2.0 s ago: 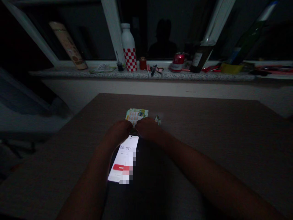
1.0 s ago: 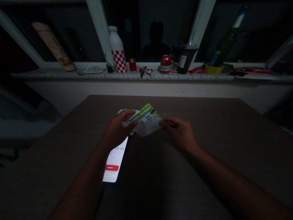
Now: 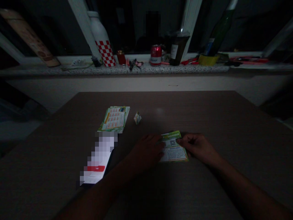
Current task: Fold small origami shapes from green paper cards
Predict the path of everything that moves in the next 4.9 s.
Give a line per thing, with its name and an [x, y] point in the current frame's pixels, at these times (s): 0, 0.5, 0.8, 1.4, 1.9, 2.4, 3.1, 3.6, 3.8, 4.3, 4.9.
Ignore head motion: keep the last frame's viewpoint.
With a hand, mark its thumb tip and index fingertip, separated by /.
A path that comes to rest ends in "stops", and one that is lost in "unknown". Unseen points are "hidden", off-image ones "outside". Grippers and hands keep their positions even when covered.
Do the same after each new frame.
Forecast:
green printed paper card: [170, 147] [170, 146] [169, 148] [168, 150] [164, 151] [162, 153] [163, 154] stops
left hand: [162, 153]/[165, 147] [162, 156]/[166, 148] [162, 156]/[166, 148] [166, 160]/[170, 152] [153, 152]/[158, 144] [151, 152]/[156, 142] [153, 152]/[157, 145] [153, 152]/[157, 144] stops
right hand: [177, 140]/[184, 149] [180, 135]/[178, 140] [178, 143]/[171, 139] [172, 150]/[165, 142] [170, 152]/[163, 146] [166, 153]/[160, 148] [165, 155]/[159, 151] stops

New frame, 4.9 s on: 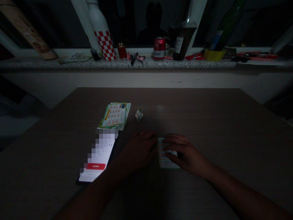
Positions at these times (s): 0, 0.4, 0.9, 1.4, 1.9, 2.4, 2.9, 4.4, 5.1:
left hand: [157, 149]/[160, 141] [157, 149]/[160, 141] [157, 149]/[160, 142] [156, 149]/[158, 138] [158, 149]/[154, 140] stops

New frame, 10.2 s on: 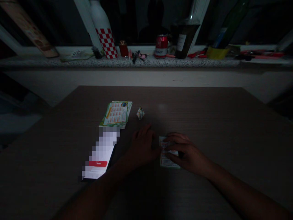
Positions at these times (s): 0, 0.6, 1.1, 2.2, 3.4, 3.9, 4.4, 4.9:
green printed paper card: [169, 152] [169, 152] [170, 152] [171, 152] [171, 153] [172, 152] [168, 148] [173, 143]
left hand: [160, 148]/[156, 139] [160, 150]/[155, 138] [161, 149]/[155, 139] [166, 158]/[175, 159] [166, 159]/[173, 159] [165, 158]/[175, 157] [162, 148]/[164, 131] [168, 144]/[168, 145]
right hand: [168, 156]/[162, 151] [174, 154]/[172, 155] [181, 151]/[181, 153] [178, 141]/[179, 145] [183, 168]/[176, 140] [182, 163]/[173, 137] [177, 146]/[175, 142] [179, 145]/[179, 145]

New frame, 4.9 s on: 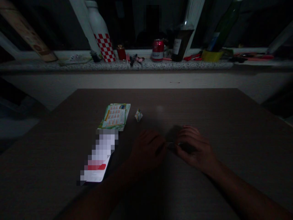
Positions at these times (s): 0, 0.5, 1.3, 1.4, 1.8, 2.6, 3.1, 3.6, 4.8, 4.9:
left hand: [165, 145]/[165, 146] [170, 150]/[170, 152] [164, 146]/[165, 147] [164, 146]/[165, 147] [166, 146]/[166, 147] [166, 147]/[167, 148] [167, 148]/[168, 150] [169, 149]/[170, 151] [159, 146]/[161, 147] [157, 145]/[159, 145]
right hand: [176, 145]/[176, 146] [176, 148]/[176, 151] [186, 143]/[187, 145] [185, 146]/[184, 144] [181, 148]/[178, 145] [180, 147]/[180, 146] [179, 148]/[178, 147] [177, 150]/[177, 149] [180, 150]/[179, 152] [181, 149]/[180, 151]

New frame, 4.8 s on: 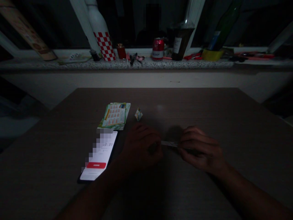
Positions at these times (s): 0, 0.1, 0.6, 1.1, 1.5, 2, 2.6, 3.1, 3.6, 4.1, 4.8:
green printed paper card: [170, 144] [170, 144] [175, 142] [173, 157] [168, 153] [173, 157] [173, 147] [173, 146] [174, 146] [172, 146] [170, 145]
left hand: [159, 145]/[161, 146] [157, 144]/[159, 144] [162, 142]/[162, 132] [165, 139]/[164, 142] [168, 143]/[167, 148] [173, 151]/[173, 148] [167, 143]/[168, 145] [169, 146]/[170, 145] [168, 145]/[170, 146] [167, 144]/[170, 146] [164, 142]/[167, 143]
right hand: [180, 149]/[179, 151] [181, 148]/[180, 150] [182, 143]/[182, 144] [185, 157]/[175, 144] [179, 159]/[177, 160] [175, 155]/[178, 160] [179, 147]/[176, 141] [179, 147]/[176, 143] [178, 147]/[176, 144] [179, 148]/[177, 147] [178, 147]/[174, 145]

